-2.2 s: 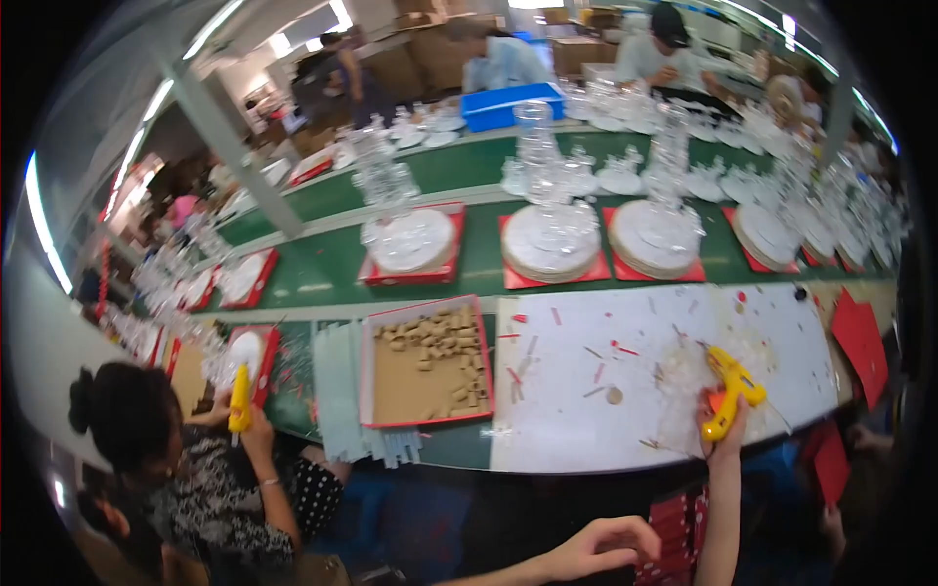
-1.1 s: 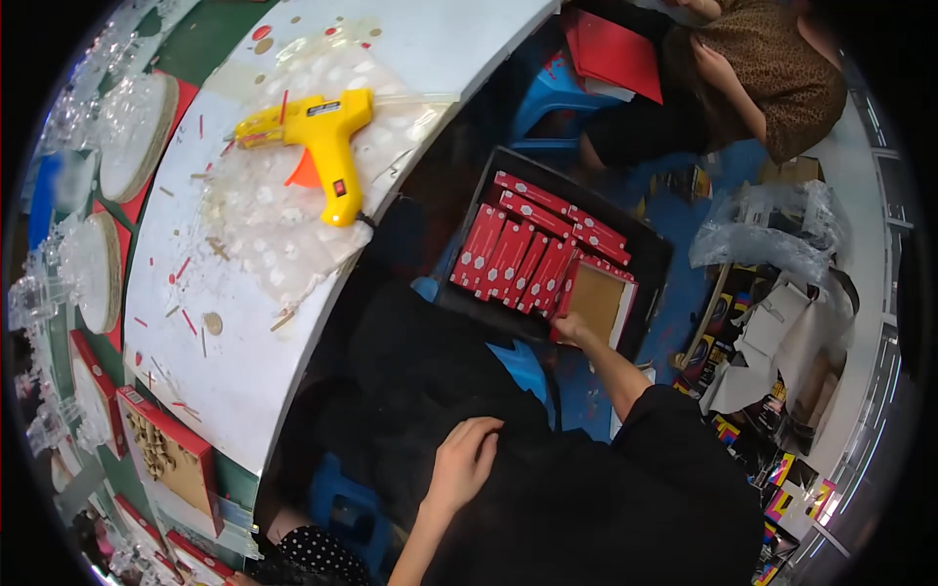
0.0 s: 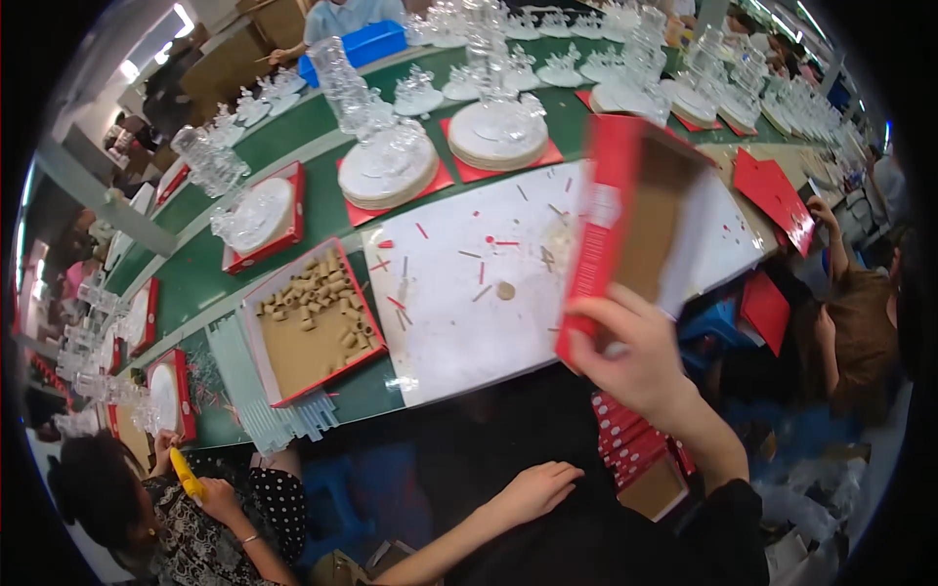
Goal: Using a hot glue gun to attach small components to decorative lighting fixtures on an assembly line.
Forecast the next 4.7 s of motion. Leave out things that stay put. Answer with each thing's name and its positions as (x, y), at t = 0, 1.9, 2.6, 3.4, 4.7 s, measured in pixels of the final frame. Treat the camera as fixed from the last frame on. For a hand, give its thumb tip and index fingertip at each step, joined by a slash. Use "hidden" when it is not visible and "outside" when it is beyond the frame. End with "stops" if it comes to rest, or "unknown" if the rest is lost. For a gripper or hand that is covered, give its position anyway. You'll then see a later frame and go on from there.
yellow hot glue gun: hidden (528, 276) (512, 281) (593, 250) (577, 303)
shallow red cardboard box: (633, 234) (473, 311) (464, 315) (475, 315) (483, 315)
left hand: (573, 489)/(581, 477) (453, 339)/(436, 298) (447, 333)/(439, 307) (440, 331)/(440, 310) (434, 333)/(438, 311)
right hand: (582, 335)/(577, 311) (549, 322)/(539, 293) (527, 319)/(534, 313) (603, 289)/(597, 272) (592, 346)/(583, 326)

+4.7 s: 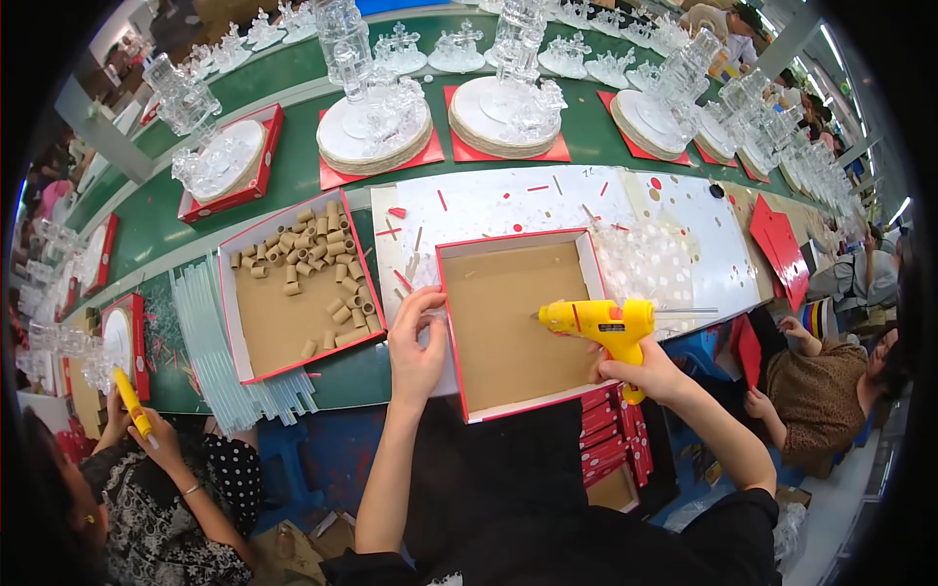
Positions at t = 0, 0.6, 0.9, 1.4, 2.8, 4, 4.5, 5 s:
yellow hot glue gun: (611, 325) (611, 326) (604, 351) (566, 384) (652, 361) (679, 264) stops
shallow red cardboard box: (520, 324) (521, 324) (525, 321) (523, 323) (519, 319) (541, 343) stops
clear plastic fixture on round white base: (510, 82) (510, 82) (510, 82) (510, 82) (510, 82) (483, 64) (583, 250) (677, 270)
left hand: (436, 319)/(444, 296) (437, 319)/(444, 296) (437, 317)/(446, 296) (436, 318)/(445, 297) (431, 318)/(436, 294) (411, 39)/(399, 37) (425, 229)/(402, 184) (522, 289)/(499, 284)
right hand: (603, 364)/(595, 341) (599, 369)/(598, 357) (600, 397)/(587, 372) (565, 427)/(555, 406) (647, 401)/(641, 375) (691, 273)/(683, 291) (693, 272)/(686, 283) (696, 273)/(687, 281)

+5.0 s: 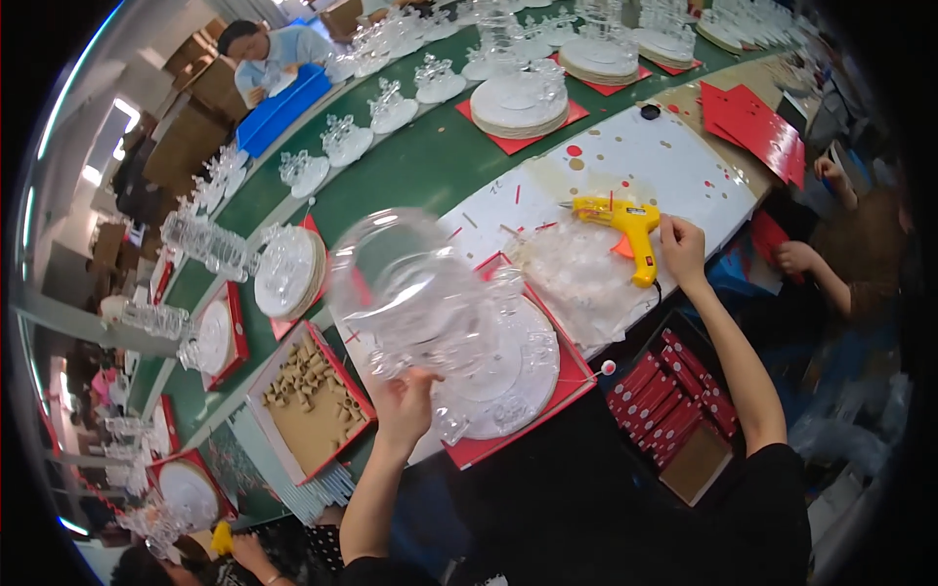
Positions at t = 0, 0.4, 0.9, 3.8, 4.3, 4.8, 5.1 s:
shallow red cardboard box: (528, 378) (528, 378) (528, 378) (517, 318) (557, 348) (518, 390) (451, 376)
clear plastic fixture on round white base: (454, 337) (457, 335) (493, 310) (534, 349) (565, 360) (527, 431) (421, 395)
left hand: (419, 366)/(419, 360) (434, 362)/(432, 346) (455, 325)/(455, 313) (476, 444)/(530, 432) (306, 483)/(293, 491) (369, 460)/(373, 441) (373, 474)/(417, 439)
right hand: (660, 216)/(659, 227) (663, 213)/(664, 231) (523, 281)/(504, 265) unknown

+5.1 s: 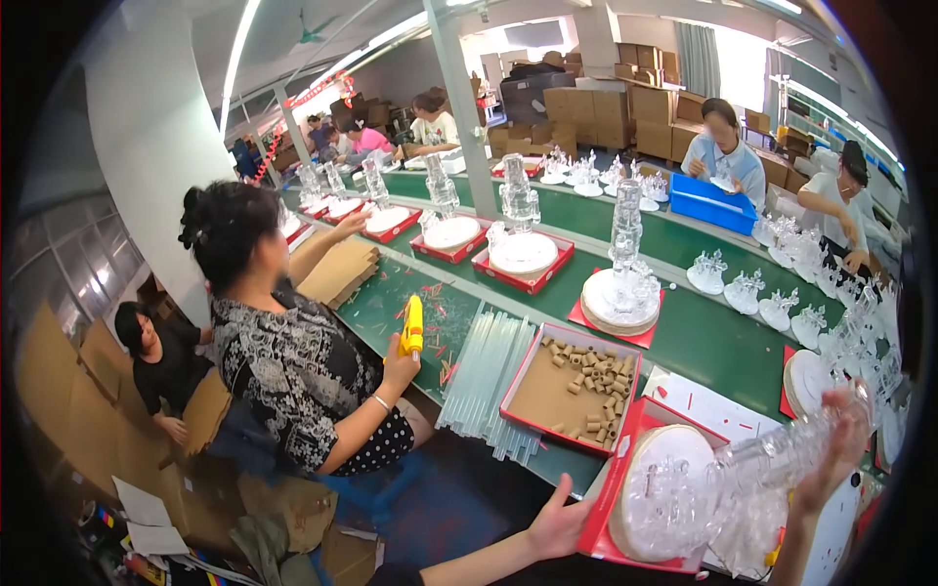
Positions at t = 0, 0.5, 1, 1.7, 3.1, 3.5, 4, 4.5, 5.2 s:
yellow hot glue gun: (775, 549) (775, 549) (775, 549) (822, 496) (740, 514) (737, 519) (736, 526) (734, 532) (723, 542)
shallow red cardboard box: (655, 488) (685, 470) stops
clear plastic fixture on round white base: (725, 481) (734, 431) (737, 422) stops
small cardboard tube: hidden hidden hidden (600, 498) (642, 513) stops
left hand: (563, 475)/(626, 495) (579, 423)/(581, 398) (585, 417)/(592, 405) (596, 479)/(605, 485) (640, 517)/(645, 504) stops
right hand: (838, 414)/(861, 378) (776, 422)/(801, 383) (749, 564)/(757, 574) (784, 537)/(778, 543) (689, 577)/(696, 555) (690, 576)/(699, 555) (692, 575)/(702, 551) (694, 575)/(704, 552) (686, 579)/(704, 544)

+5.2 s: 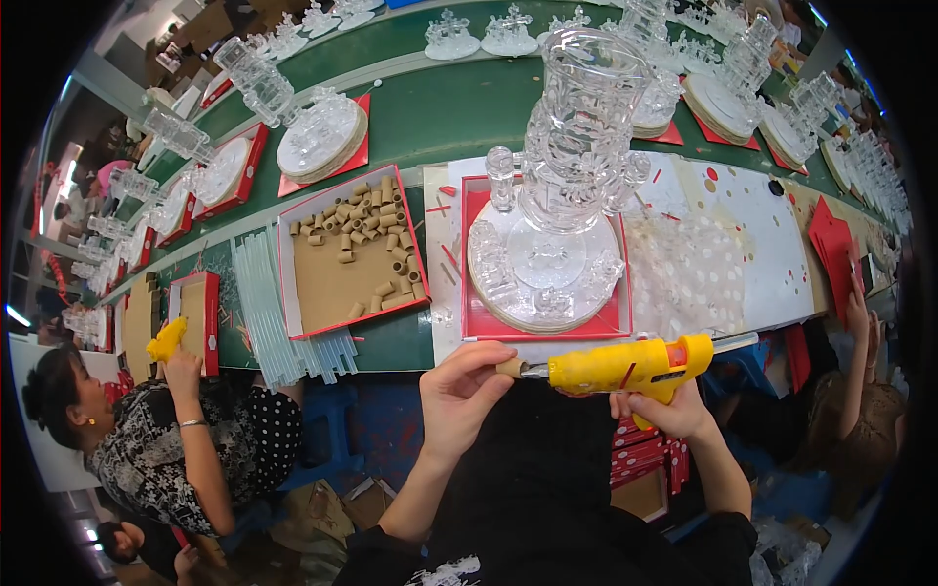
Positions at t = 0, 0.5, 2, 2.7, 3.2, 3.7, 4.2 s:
yellow hot glue gun: (642, 368) (662, 352) (716, 278) stops
small cardboard tube: (509, 366) (507, 365) (659, 340) (626, 345) stops
small round white cap: hidden hidden (620, 342) (592, 342) stops
left hand: (511, 378)/(508, 352) (506, 374)/(503, 349) (616, 360)/(625, 337) (601, 346)/(610, 323) stops
right hand: (627, 402)/(622, 352) (641, 387)/(639, 361) (670, 346)/(667, 341) (638, 350)/(634, 337) (633, 346)/(631, 331) stops

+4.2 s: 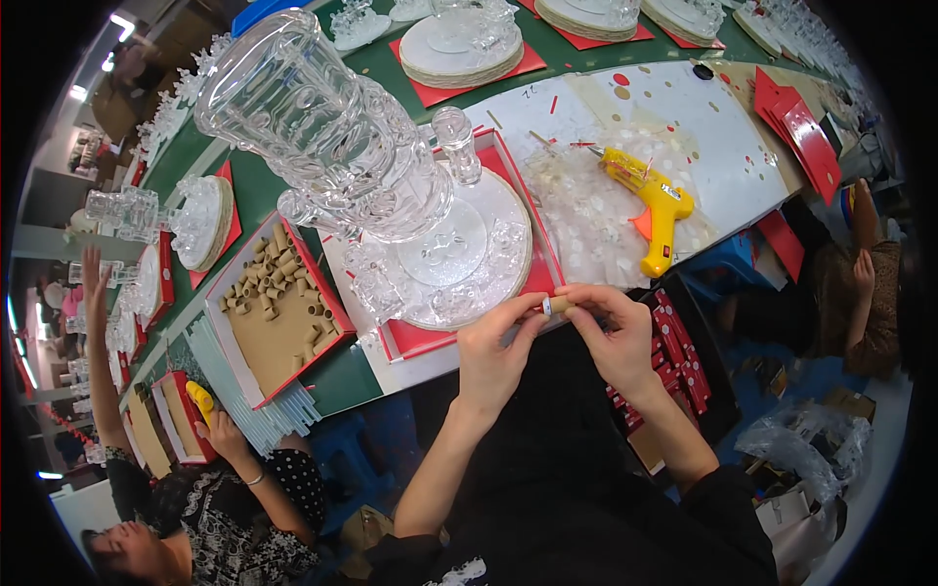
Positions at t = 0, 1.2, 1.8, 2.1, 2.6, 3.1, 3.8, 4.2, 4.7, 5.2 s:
yellow hot glue gun: (654, 196) (654, 196) (653, 198) (657, 194) (689, 261) (663, 319) (652, 318) (651, 312) (654, 314) (652, 320)
small cardboard tube: (560, 305) (561, 304) (553, 300) (530, 298) stops
small round white cap: (547, 306) (548, 306) (538, 306) (517, 307) stops
left hand: (540, 317)/(538, 293) (542, 316)/(541, 293) (535, 317)/(532, 295) (519, 316)/(511, 298) stops
right hand: (572, 310)/(568, 295) (574, 305)/(566, 293) (652, 250)/(671, 236) (665, 229)/(671, 227) (685, 298)/(674, 261) (661, 359)/(649, 317) (650, 356)/(637, 316) (648, 348)/(637, 312) (652, 349)/(641, 313) (649, 356)/(638, 320)

